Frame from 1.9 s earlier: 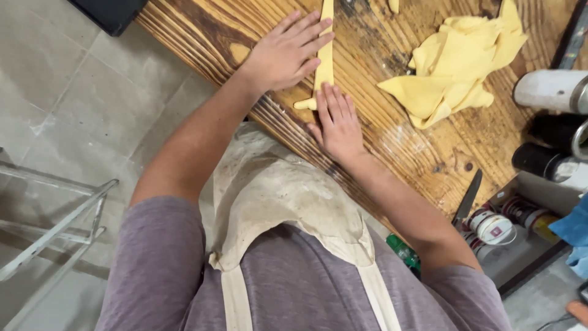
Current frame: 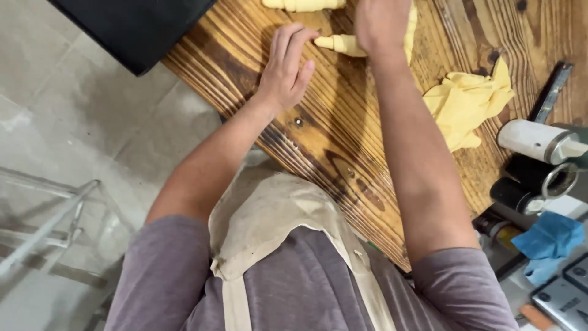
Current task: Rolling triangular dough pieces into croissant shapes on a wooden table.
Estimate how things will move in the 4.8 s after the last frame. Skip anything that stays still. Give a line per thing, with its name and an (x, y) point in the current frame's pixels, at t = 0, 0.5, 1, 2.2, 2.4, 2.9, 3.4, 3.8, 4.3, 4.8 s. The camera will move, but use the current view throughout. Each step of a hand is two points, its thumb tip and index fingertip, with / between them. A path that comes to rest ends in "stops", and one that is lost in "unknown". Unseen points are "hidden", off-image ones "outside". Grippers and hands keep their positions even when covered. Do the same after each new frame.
yellow croissant dough piece: hidden hidden (420, 140) (375, 180) (346, 131) (336, 128) (338, 149) (338, 132) (342, 141) (336, 111)
left hand: (310, 63)/(318, 41) (323, 64)/(330, 58) (408, 151)/(429, 125) (277, 151)/(283, 148) (301, 83)/(320, 79) (326, 169)/(330, 161) (329, 171)/(324, 167) (335, 140)/(323, 113) (337, 114)/(348, 86) (338, 104)/(347, 74)

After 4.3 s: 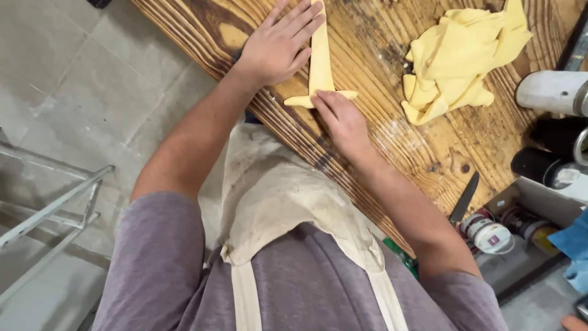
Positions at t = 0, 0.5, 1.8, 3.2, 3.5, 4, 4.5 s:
yellow croissant dough piece: (321, 78) (310, 40) (297, 13) outside stops
yellow croissant dough piece: hidden hidden hidden hidden (450, 70) (365, 117) (371, 119)
left hand: (312, 45)/(323, 10) (309, 28)/outside outside outside (331, 36)/(337, 18) (365, 123)/(374, 113) (309, 127)/(316, 124)
right hand: (320, 106)/(315, 91) (301, 55)/(312, 18) outside (441, 45)/(444, 48) (445, 71)/(458, 56) (383, 92)/(376, 102) (424, 97)/(418, 102)

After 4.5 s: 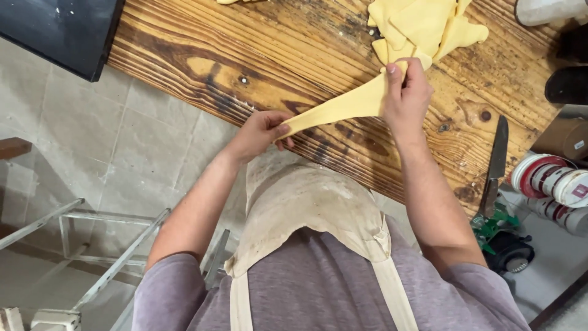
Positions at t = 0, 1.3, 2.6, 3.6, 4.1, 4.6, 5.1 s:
yellow croissant dough piece: (349, 104) (305, 84) (301, 97) (267, 66) (295, 90) (254, 40) (246, 35)
left hand: (293, 129)/(300, 125) (307, 130)/(302, 127) (279, 77)/(274, 43) (235, 59)/(232, 34) (262, 69)/(264, 43) (201, 60)/(211, 39) (250, 83)/(251, 68)
right hand: (391, 65)/(392, 72) (319, 127)/(320, 119) (284, 122)/(280, 86) (238, 46)/(236, 6) (277, 101)/(275, 81) unknown

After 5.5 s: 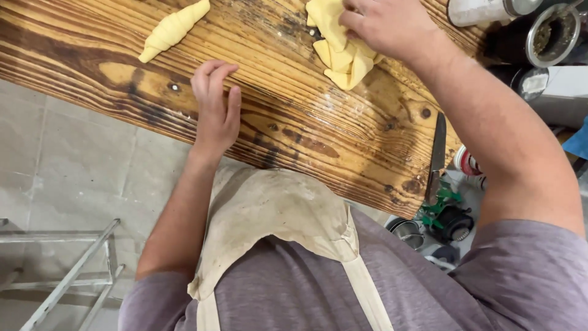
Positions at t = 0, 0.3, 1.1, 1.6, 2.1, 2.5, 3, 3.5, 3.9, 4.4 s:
yellow croissant dough piece: hidden (389, 33) (294, 117) (321, 120) (275, 77) (270, 79) (267, 73) (280, 98) (268, 68) (285, 104)
left hand: (235, 87)/(238, 68) (253, 94)/(256, 77) (278, 128)/(279, 122) (250, 143)/(256, 139) (241, 69)/(254, 47) (252, 116)/(263, 111) (272, 110)/(257, 75) (274, 76)/(284, 41) (248, 30)/(250, 1) (272, 75)/(285, 44)
right hand: (352, 30)/(345, 10) (392, 35)/(388, 26) (318, 79)/(318, 82) (371, 83)/(372, 78) (314, 138)/(317, 130) (284, 114)/(286, 106) (266, 113)/(273, 78) (280, 125)/(274, 113) (254, 60)/(270, 19) (276, 128)/(277, 101)

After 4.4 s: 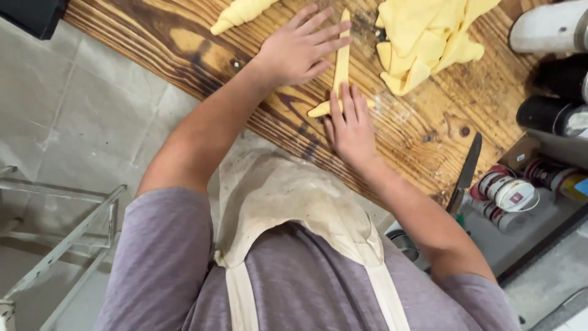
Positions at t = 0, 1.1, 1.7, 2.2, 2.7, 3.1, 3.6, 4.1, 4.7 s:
yellow croissant dough piece: (339, 97) (337, 38) (329, 74) outside outside stops
yellow croissant dough piece: hidden hidden hidden hidden hidden (402, 10) (415, 27) (337, 129) (325, 132)
left hand: (335, 66)/(353, 37) (326, 27)/(339, 4) (331, 31)/(347, 2) (312, 35)/(327, 12) (310, 36)/(310, 9) (311, 37)/(309, 10) (320, 34)/(321, 16) (345, 123)/(342, 110) (326, 145)/(325, 136)
right hand: (324, 119)/(333, 92) (327, 42)/(347, 2) (314, 64)/(342, 25) outside outside (406, 14)/outside (420, 45)/(430, 18) (375, 86)/(365, 63) (336, 106)/(332, 110)

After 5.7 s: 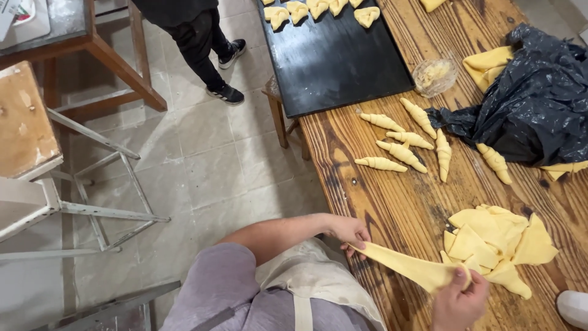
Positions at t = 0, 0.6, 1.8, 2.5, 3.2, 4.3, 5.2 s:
yellow croissant dough piece: (415, 269) (440, 292) (388, 223) (394, 214) (384, 215) (391, 206) (403, 178)
left hand: (364, 250)/(367, 255) (351, 241)/(355, 246) (371, 255)/(370, 251) (386, 216)/(391, 195) (387, 207)/(399, 191) (388, 206)/(399, 195) (375, 172)/(383, 168)
right hand: (463, 270)/(466, 275) (500, 303)/(504, 310) (376, 259)/(380, 257) (403, 222)/(427, 210) (374, 221)/(395, 204) (383, 214)/(395, 193) unknown

